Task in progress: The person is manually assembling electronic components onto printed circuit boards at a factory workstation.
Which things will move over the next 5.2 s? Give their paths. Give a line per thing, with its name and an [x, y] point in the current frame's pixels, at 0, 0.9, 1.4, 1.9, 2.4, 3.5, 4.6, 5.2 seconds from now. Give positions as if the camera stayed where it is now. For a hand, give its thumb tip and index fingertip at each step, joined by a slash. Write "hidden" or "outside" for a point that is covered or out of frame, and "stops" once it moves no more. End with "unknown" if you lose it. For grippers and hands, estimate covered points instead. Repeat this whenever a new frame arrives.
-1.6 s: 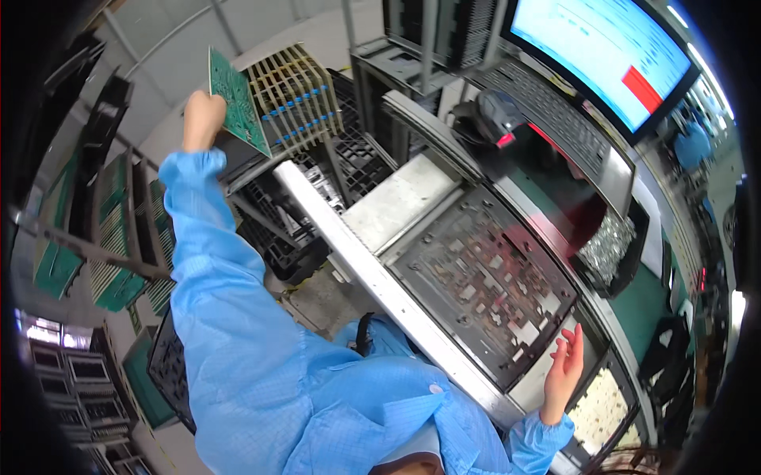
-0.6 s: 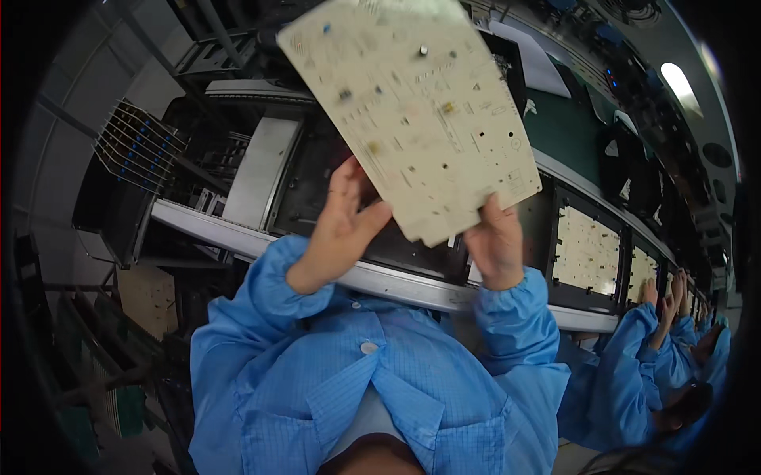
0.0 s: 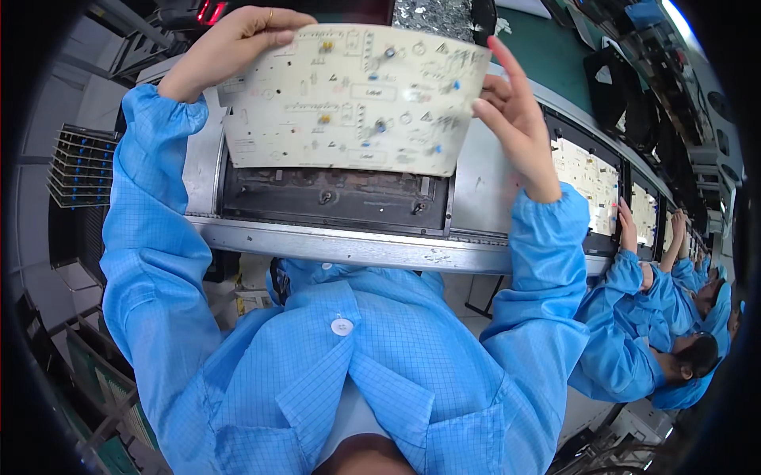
cream circuit board with green underside: [351, 97] [333, 141] stops
left hand: [282, 39]/[302, 27] [294, 97]/[306, 76] [276, 126]/[288, 104] [315, 83]/[310, 83] [248, 79]/[249, 69] [241, 108]/[243, 98] [225, 168]/[227, 152] [224, 176]/[232, 169]
right hand: [476, 107]/[491, 44] [433, 118]/[430, 86] [405, 116]/[404, 111] [404, 89]/[410, 82] [409, 94]/[410, 79] [390, 164]/[370, 141] [382, 214]/[386, 203] [429, 183]/[433, 181]

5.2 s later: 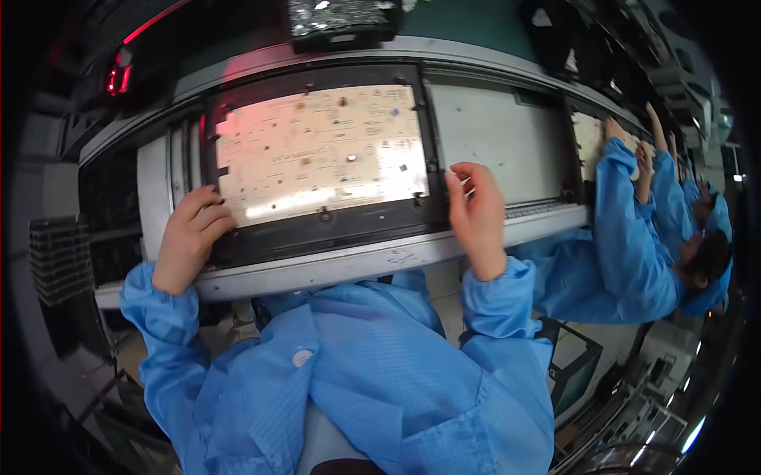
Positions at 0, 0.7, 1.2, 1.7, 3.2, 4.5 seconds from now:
bunch of small metal terminals: hidden [315, 14] [357, 90] [370, 144] [387, 141] [387, 141]
left hand: [218, 228]/[226, 218] [183, 248]/[187, 234] [184, 248]/[189, 235] [303, 144]/[305, 134] [377, 92]/[372, 93] [402, 93]/[389, 89]
right hand: [451, 174]/[454, 171] [320, 25]/[322, 21] [359, 92]/[358, 91] [388, 143]/[384, 140] [404, 139]/[401, 136] [416, 88]/[424, 69]

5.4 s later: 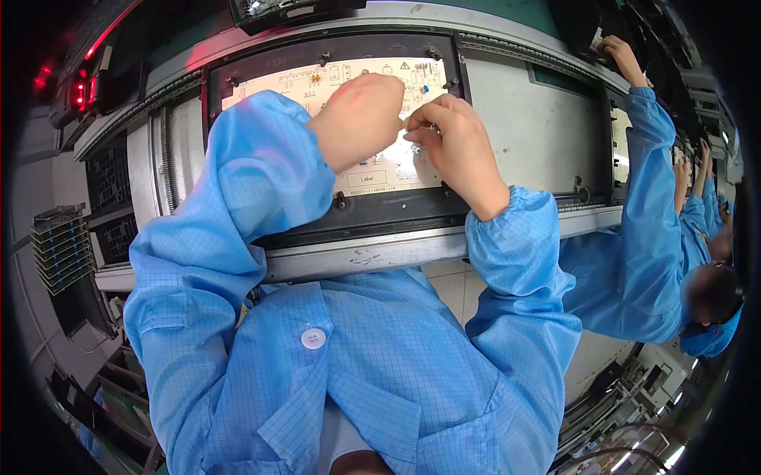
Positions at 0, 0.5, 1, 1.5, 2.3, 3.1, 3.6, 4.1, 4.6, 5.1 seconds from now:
bunch of small metal terminals: [413, 142] [401, 130] [401, 130] [401, 130] [418, 130] [415, 123] [429, 128] [453, 126] [447, 137] [444, 140]
left hand: [390, 119]/[386, 110] [400, 73]/[405, 72] [415, 58]/[414, 59] [422, 60]/[414, 62] [438, 60]/[434, 59] [389, 155]/[395, 142] [379, 144]/[378, 136] [334, 143]/[342, 141] [323, 144]/[331, 140] [416, 115]/[407, 118]
right hand: [417, 131]/[418, 121] [454, 63]/[454, 58] [453, 60]/[462, 45] [486, 87]/[490, 77] [438, 137]/[441, 132] [439, 133]/[439, 126] [440, 123]/[441, 117] [462, 123]/[461, 118] [466, 118]/[469, 108] [458, 131]/[464, 127]

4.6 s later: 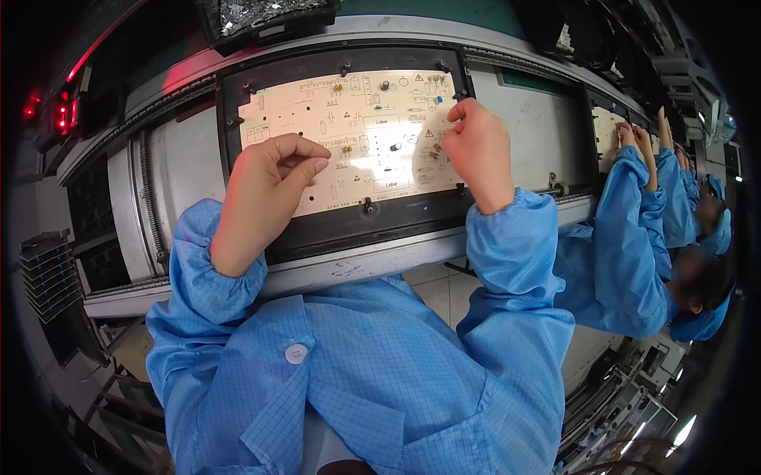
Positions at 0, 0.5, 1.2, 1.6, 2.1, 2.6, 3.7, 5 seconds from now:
left hand: [318, 161]/[325, 157] [408, 127]/[398, 131] [434, 124]/[425, 135] [442, 122]/[428, 128] [425, 101]/[408, 102] [437, 115]/[421, 108] [449, 118]/[448, 124] [469, 120]/[456, 106]
right hand: [454, 127]/[456, 118] [448, 140]/[454, 136] [494, 143]/[490, 138] [491, 139]/[491, 135] [466, 121]/[467, 117] [469, 124]/[472, 119] [475, 123]/[475, 119] [484, 125]/[485, 123]

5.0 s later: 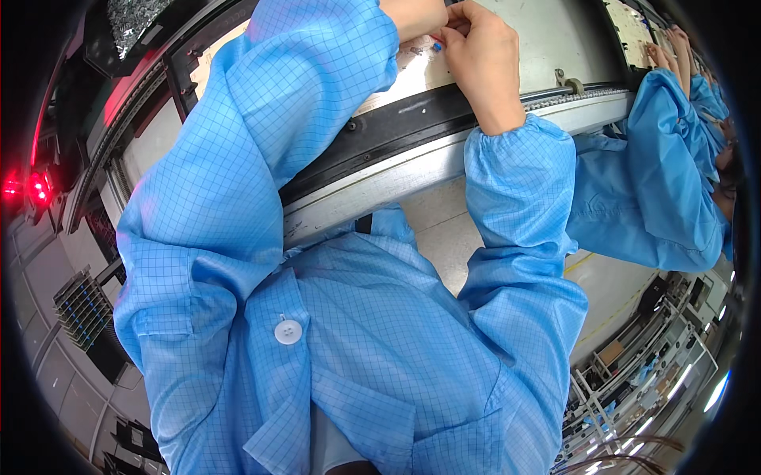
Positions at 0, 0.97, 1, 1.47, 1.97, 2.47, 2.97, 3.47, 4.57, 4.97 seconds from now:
cream circuit board with green underside: [398, 65] [398, 65] [398, 65] [398, 65] [398, 65] [375, 47] [474, 101] stops
black circuit board carrier tray: [386, 101] [386, 101] [386, 101] [386, 101] [386, 101] [371, 55] hidden hidden [475, 96] [475, 96]
black circuit board carrier tray: hidden hidden hidden hidden hidden hidden [278, 399] [288, 397] [190, 259] [187, 223]
left hand: [427, 23]/[408, 11] [416, 39]/[410, 32] [422, 40]/[417, 33] [387, 17]/[386, 8] outside [79, 224]/[70, 205] [300, 427]/[310, 435] [334, 423]/[341, 410] [157, 335]/[161, 322] [141, 300]/[150, 290]
right hand: [445, 23]/[447, 21] [495, 29]/[490, 18] [498, 29]/[493, 19] [482, 29]/[479, 27] [471, 28]/[476, 24] [482, 23]/[488, 21] [208, 216]/[204, 197] [253, 377]/[242, 372] [318, 216]/[305, 174] [320, 189]/[310, 154]

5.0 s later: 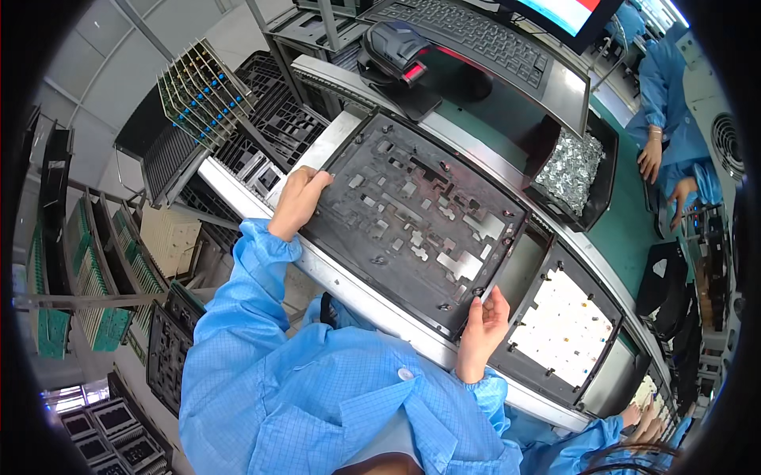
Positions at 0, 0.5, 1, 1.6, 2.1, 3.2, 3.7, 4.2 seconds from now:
cream circuit board with green underside: hidden [170, 119] [145, 152] [435, 201] [428, 210] [424, 220] stops
left hand: [323, 177]/[321, 182] [189, 124]/[159, 123] [160, 164]/[169, 177] [326, 125]/[328, 77] [363, 140]/[377, 113] [394, 240]/[416, 204] [395, 139]/[396, 127] [387, 142]/[395, 138]
right hand: [475, 302]/[489, 287] [512, 297]/[545, 277] [373, 284]/[391, 230] [492, 250]/[502, 226] [497, 247]/[529, 216] [504, 241]/[515, 235] [513, 242]/[518, 229] [511, 224]/[519, 227]

